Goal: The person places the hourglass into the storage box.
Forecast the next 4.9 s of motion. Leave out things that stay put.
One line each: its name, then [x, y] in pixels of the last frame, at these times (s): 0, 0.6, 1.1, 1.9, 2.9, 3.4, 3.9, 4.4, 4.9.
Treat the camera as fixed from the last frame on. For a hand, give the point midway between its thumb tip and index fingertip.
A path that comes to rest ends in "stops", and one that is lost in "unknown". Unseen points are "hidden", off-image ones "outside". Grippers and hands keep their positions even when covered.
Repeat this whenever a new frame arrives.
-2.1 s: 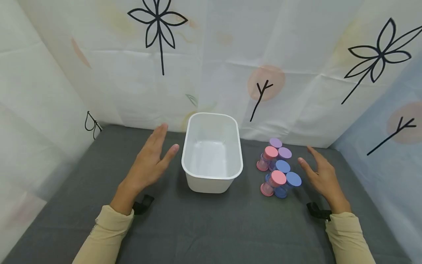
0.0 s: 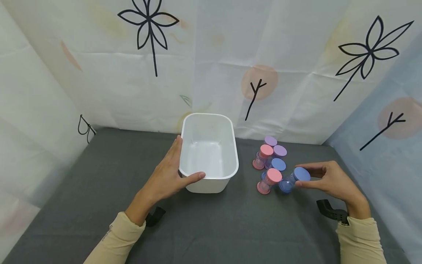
blue hourglass: [293, 180] [295, 154] [234, 125] [197, 126] [198, 136] [195, 138] stops
right hand: [295, 177] [299, 146] [234, 114] [192, 114] [190, 126] [190, 131] [190, 130] [194, 123] [205, 116]

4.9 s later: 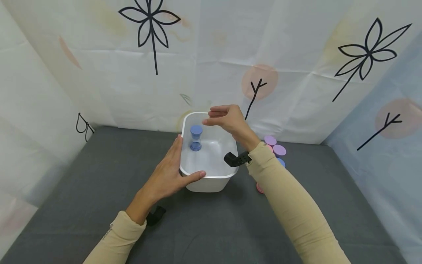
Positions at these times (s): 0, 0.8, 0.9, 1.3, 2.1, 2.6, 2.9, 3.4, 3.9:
pink hourglass: [260, 187] [260, 187] [260, 187] [260, 187] [260, 187] [260, 187] [269, 180] [263, 179] [261, 178]
right hand: [206, 115] [244, 130] [250, 133] [271, 146] [285, 171] [276, 177] [272, 176] [264, 174] [262, 171]

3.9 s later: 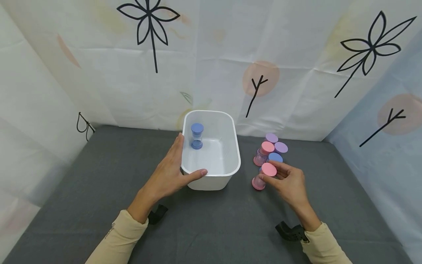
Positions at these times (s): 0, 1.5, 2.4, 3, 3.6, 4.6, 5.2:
pink hourglass: [263, 177] [228, 124] [200, 129] [199, 138] [200, 146] [198, 150] [197, 150]
right hand: [264, 169] [226, 112] [195, 118] [192, 128] [193, 138] [193, 144] [194, 149]

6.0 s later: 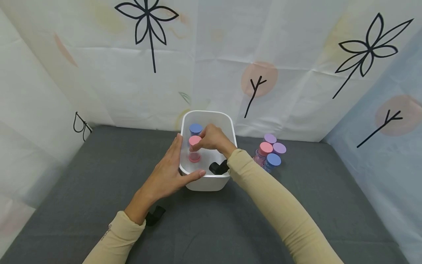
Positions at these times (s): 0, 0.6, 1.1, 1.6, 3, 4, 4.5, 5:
right hand: [193, 150] [193, 146] [193, 145] [195, 136] [253, 136] [275, 153] [271, 157] [271, 158]

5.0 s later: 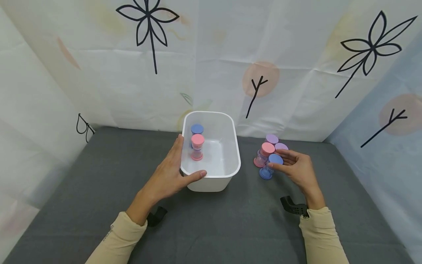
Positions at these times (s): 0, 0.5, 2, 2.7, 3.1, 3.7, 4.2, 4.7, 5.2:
blue hourglass: [270, 166] [271, 167] [274, 158] [271, 156] [245, 147] [210, 149] [200, 152] [201, 158] [200, 161]
right hand: [273, 158] [273, 160] [278, 150] [275, 148] [246, 137] [204, 140] [192, 144] [192, 150] [193, 155]

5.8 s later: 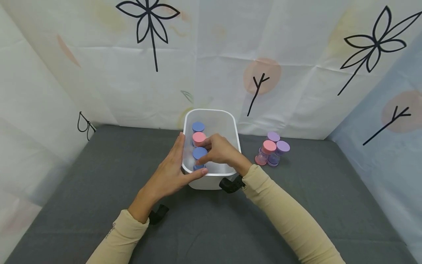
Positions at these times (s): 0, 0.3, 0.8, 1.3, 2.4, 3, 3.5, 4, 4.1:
right hand: [195, 157] [196, 157] [197, 158] [197, 157] [213, 143] [231, 154] [259, 142] [280, 139] [282, 139]

